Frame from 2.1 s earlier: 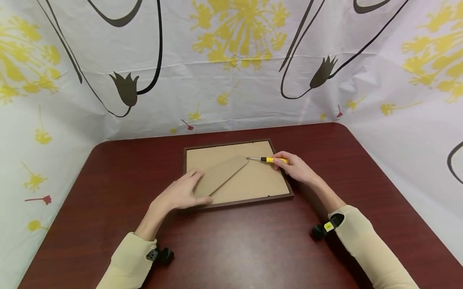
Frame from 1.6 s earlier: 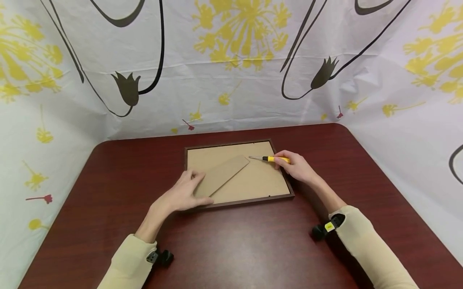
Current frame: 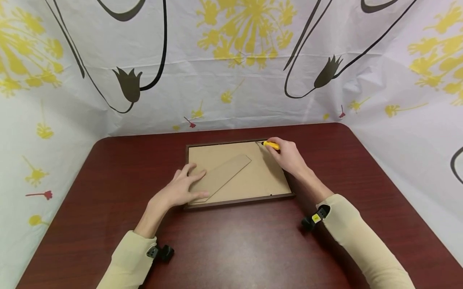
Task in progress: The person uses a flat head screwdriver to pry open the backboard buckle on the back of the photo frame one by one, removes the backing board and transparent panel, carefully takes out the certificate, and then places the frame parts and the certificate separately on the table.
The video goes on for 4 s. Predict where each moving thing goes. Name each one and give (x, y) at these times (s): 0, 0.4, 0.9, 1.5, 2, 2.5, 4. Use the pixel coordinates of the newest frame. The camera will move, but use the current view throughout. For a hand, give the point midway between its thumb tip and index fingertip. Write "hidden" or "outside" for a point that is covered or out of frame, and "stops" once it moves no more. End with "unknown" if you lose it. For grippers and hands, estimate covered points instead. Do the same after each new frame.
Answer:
yellow-handled flat head screwdriver: (269, 144) (268, 143) (266, 142) (266, 135) (264, 129) (263, 129) (257, 123)
right hand: (271, 144) (269, 143) (268, 142) (267, 136) (268, 125) (266, 128) (260, 120)

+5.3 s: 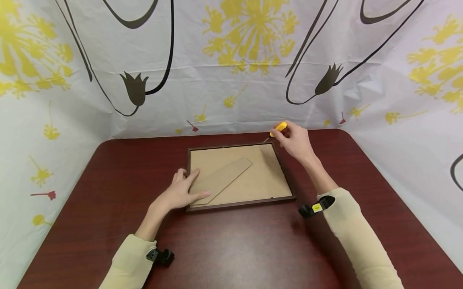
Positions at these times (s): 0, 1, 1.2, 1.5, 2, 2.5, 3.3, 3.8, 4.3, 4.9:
yellow-handled flat head screwdriver: (276, 132) (308, 143) (310, 149) (316, 159) (316, 186) (318, 204) (321, 211) (326, 207) stops
left hand: (207, 180) (207, 181) (207, 181) (207, 181) (207, 181) (207, 181) (204, 179) (201, 175) (197, 170) (195, 167)
right hand: (277, 131) (314, 136) (320, 136) (324, 143) (315, 169) (312, 186) (310, 192) (310, 181) (294, 168) (273, 163)

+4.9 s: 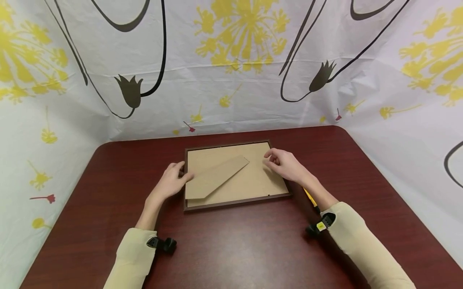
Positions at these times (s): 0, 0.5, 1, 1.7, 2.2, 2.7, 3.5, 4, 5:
right hand: (269, 160) (252, 162) (243, 164) (239, 164) (240, 163) (246, 163) (268, 152) (287, 155) (285, 159)

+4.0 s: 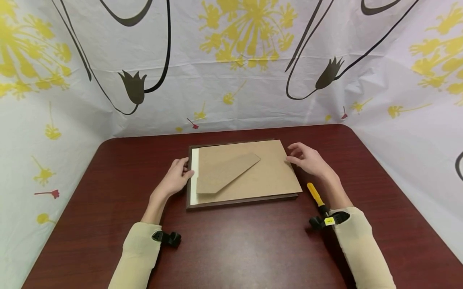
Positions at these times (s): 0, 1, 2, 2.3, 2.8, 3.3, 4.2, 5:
brown backing board with stand: (248, 170) (249, 168) (259, 163) (267, 162) (285, 148) (313, 144) (352, 152) (355, 157)
right hand: (291, 153) (290, 157) (302, 144) (310, 142) (338, 142) (369, 148) (402, 169) (387, 184)

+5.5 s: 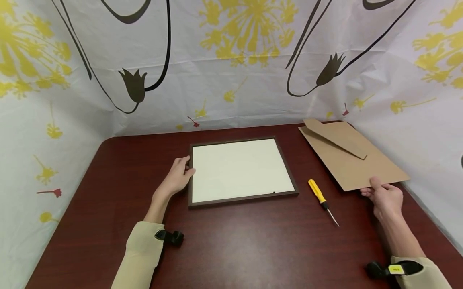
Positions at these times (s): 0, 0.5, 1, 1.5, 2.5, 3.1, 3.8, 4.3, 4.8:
right hand: (375, 179) (371, 181) (372, 185) (368, 184) (321, 159) (287, 155) (276, 154) (273, 155) (272, 152)

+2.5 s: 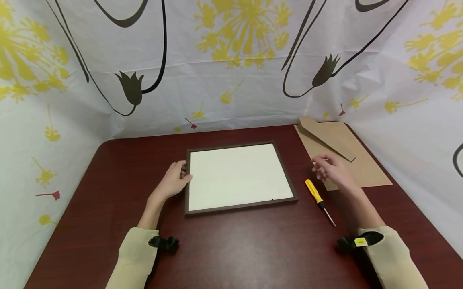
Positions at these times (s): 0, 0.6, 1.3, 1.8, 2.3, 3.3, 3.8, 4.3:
left hand: (192, 168) (197, 162) (201, 163) (203, 165) (203, 165) (204, 168) (203, 170) unknown
right hand: (318, 159) (284, 155) (273, 154) (271, 156) (269, 152) (280, 155) (283, 156) unknown

